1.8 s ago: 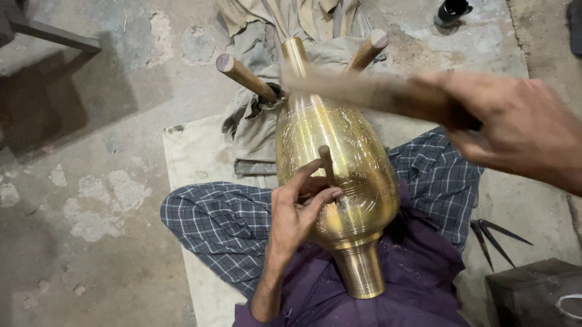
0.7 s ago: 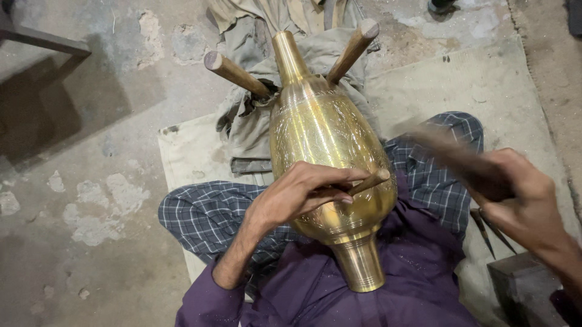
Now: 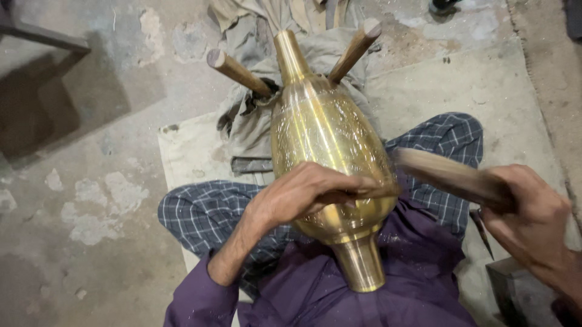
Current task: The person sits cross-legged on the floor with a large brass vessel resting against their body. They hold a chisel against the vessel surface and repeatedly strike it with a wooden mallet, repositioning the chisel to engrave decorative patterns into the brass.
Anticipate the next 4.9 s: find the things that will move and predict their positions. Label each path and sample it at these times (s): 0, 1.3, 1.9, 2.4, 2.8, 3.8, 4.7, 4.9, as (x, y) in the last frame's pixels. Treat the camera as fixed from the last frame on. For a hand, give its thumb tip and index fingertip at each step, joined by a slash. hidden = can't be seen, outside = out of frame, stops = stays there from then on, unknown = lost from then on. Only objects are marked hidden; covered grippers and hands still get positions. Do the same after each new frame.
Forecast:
wooden mallet stick: (459, 180) (428, 171) (435, 149) (425, 147) (447, 136) (433, 147) (414, 152) (404, 152)
small engraving chisel: (373, 193) (355, 174) (352, 174) (340, 174) (295, 194) hidden (240, 176) (253, 168)
left hand: (342, 190)/(372, 183) (345, 194)/(354, 159) (342, 195)/(350, 160) (336, 192)/(334, 161) (320, 209)/(306, 185) outside/(320, 326) (244, 162)/(250, 172) (255, 152)/(260, 163)
right hand: (483, 201)/(485, 178) (472, 205)/(448, 159) (482, 170)/(464, 132) (470, 165)/(451, 128) (480, 166)/(464, 124) (434, 192)/(434, 154) (411, 181)/(395, 159) (401, 174)/(384, 153)

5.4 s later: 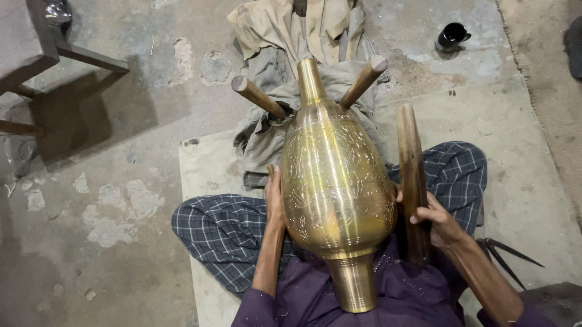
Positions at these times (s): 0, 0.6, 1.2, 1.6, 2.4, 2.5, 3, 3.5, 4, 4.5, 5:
wooden mallet stick: (413, 182) (487, 172) (435, 167) (436, 166) (417, 169) (416, 172) (415, 175) (447, 161) (448, 159) (449, 161) (443, 145)
small engraving chisel: (272, 175) (255, 180) (331, 166) (331, 173) (348, 170) (349, 171) (352, 173) (354, 177) (353, 176) (353, 179) (339, 179)
left hand: (273, 162)/(282, 161) (256, 174)/(258, 167) (339, 184)/(319, 146) (342, 191)/(324, 157) (348, 191)/(346, 158) (348, 191)/(346, 159) (350, 196)/(352, 161) (352, 197)/(354, 163) (353, 194)/(354, 160) (353, 197)/(354, 164) (341, 195)/(336, 169)
right hand: (412, 211)/(394, 192) (437, 204)/(445, 182) (422, 204)/(425, 180) (435, 212)/(441, 172) (433, 203)/(430, 158) (434, 202)/(428, 160) (443, 202)/(424, 164) (471, 187)/(459, 146) (476, 188)/(457, 145) (474, 185)/(452, 145) (468, 160)/(441, 125)

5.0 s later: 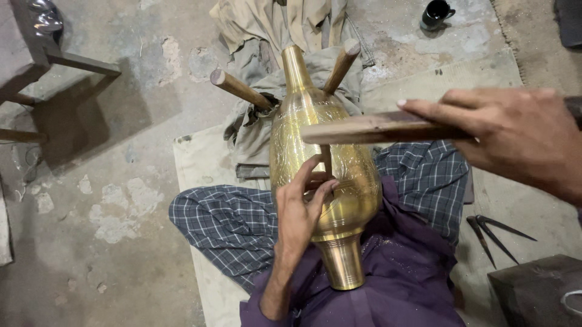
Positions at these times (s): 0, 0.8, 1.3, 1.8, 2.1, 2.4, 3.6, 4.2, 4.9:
wooden mallet stick: (427, 125) (389, 123) (392, 149) (397, 148) (406, 144) (405, 147) (415, 127) (436, 132) (454, 174)
small engraving chisel: (327, 165) (315, 178) (307, 197) (308, 199) (308, 199) (308, 202) (318, 171) (341, 161) (372, 176)
left hand: (330, 182)/(323, 156) (325, 186)/(311, 166) (319, 191)/(306, 182) (323, 193)/(306, 181) (321, 192)/(297, 177) (320, 194)/(302, 183) (326, 183)/(314, 162) (338, 179)/(338, 151) (353, 192)/(370, 168)
right hand: (453, 138)/(424, 105) (430, 138)/(390, 110) (403, 143)/(344, 131) (405, 150)/(354, 134) (418, 144)/(363, 132) (417, 149)/(354, 139) (437, 122)/(398, 99) (455, 150)/(431, 112) (443, 188)/(451, 160)

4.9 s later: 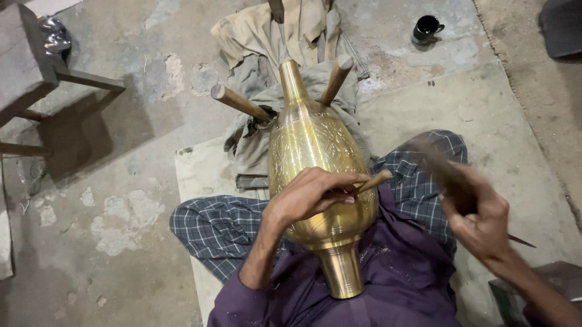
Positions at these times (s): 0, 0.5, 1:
wooden mallet stick: (450, 182) (415, 211) (418, 214)
small engraving chisel: (369, 184) (316, 193) (320, 275)
left hand: (351, 200)/(367, 177) (330, 208)/(328, 195) (327, 281)/(325, 270)
right hand: (441, 196)/(447, 167) (416, 235)/(419, 202) (421, 213)/(419, 181)

